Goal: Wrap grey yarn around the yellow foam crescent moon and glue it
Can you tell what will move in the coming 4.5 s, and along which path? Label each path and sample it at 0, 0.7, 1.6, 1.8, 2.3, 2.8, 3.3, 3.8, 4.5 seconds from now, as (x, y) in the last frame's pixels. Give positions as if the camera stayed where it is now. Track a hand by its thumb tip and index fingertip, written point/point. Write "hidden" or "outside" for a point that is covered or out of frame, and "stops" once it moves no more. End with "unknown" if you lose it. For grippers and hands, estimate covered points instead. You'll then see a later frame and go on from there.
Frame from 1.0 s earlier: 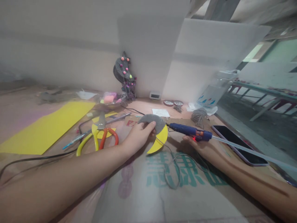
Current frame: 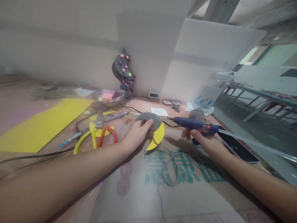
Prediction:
blue hot glue gun: (196, 125) (185, 139) (186, 140) (186, 139) (187, 136) (188, 134) (189, 132) (194, 122) (165, 104)
right hand: (189, 128)/(184, 135) (178, 144)/(177, 145) (178, 144)/(180, 144) (179, 142)/(180, 142) (180, 139)/(179, 139) (182, 136)/(182, 137) (182, 134)/(184, 137) (189, 125)/(187, 132) (163, 105)/(163, 109)

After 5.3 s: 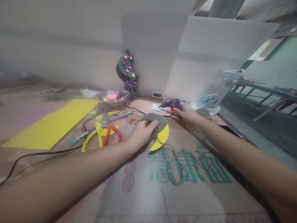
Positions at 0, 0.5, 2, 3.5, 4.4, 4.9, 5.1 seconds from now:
yellow foam crescent partly wrapped in grey yarn: (162, 126) (162, 125) (161, 125) (164, 130) (165, 133) (166, 136) (167, 137)
grey yarn strand: (172, 148) (172, 148) (172, 148) (172, 146) (172, 140) (173, 136) (174, 136)
left hand: (158, 121)/(157, 130) (158, 120)/(156, 129) (156, 120)/(155, 129) (159, 126)/(155, 136) (161, 127)/(161, 134) (163, 130)/(161, 137) (164, 131)/(162, 138)
right hand: (172, 109)/(173, 109) (177, 124)/(178, 120) unknown

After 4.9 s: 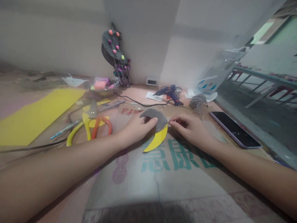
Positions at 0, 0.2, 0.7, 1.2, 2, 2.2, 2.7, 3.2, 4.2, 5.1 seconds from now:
left hand: (157, 118)/(156, 125) (158, 120)/(156, 127) (159, 120)/(158, 128) (159, 117)/(158, 123) (162, 118)/(157, 125) (162, 119)/(157, 125) (161, 118)/(156, 124) (163, 120)/(158, 128) (164, 120)/(156, 131) (162, 122)/(158, 131)
right hand: (171, 123)/(169, 125) (171, 122)/(170, 125) (171, 121)/(169, 123) (168, 126)/(166, 122) (165, 131)/(164, 128) (167, 128)/(164, 128) (172, 120)/(165, 122) (162, 130)/(161, 131) (169, 121)/(171, 128) (169, 120)/(170, 127)

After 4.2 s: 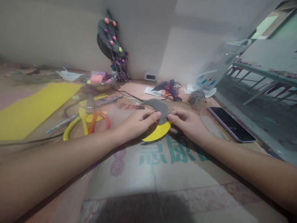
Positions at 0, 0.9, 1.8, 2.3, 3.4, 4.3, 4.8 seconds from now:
left hand: (161, 114)/(154, 126) (160, 116)/(156, 126) (158, 115)/(156, 124) (160, 116)/(156, 124) (159, 116)/(159, 120) (160, 113)/(156, 122) (161, 115)/(156, 123)
right hand: (167, 115)/(169, 123) (167, 115)/(168, 122) (167, 114)/(169, 121) (166, 114)/(168, 120) (168, 112)/(168, 119) (166, 114)/(165, 116) (166, 113)/(164, 119)

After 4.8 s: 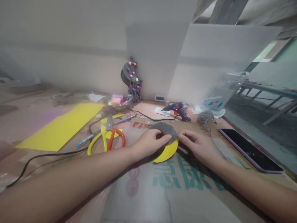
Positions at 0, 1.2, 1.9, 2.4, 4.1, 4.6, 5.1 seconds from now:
yellow foam crescent partly wrapped in grey yarn: (171, 137) (170, 135) (172, 134) (172, 136) (170, 130) (170, 130) (165, 124)
blue hot glue gun: (176, 108) (176, 108) (176, 108) (176, 108) (177, 108) (188, 111) (210, 117)
grey yarn strand: (178, 136) (177, 134) (179, 135) (181, 143) hidden hidden hidden
left hand: (172, 136)/(167, 143) (170, 133)/(165, 141) (171, 132)/(165, 140) (173, 134)/(169, 142) (166, 125)/(164, 135) (166, 125)/(164, 135) (161, 123)/(158, 132)
right hand: (177, 135)/(175, 140) (178, 135)/(179, 140) (176, 138)/(178, 143) (182, 146)/(181, 147) (176, 113)/(176, 111) unknown

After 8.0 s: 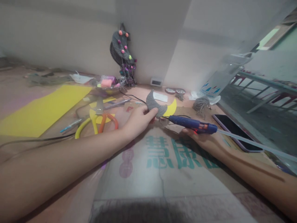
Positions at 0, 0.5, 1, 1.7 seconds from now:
blue hot glue gun: (193, 125) (194, 123) (195, 121) (197, 118)

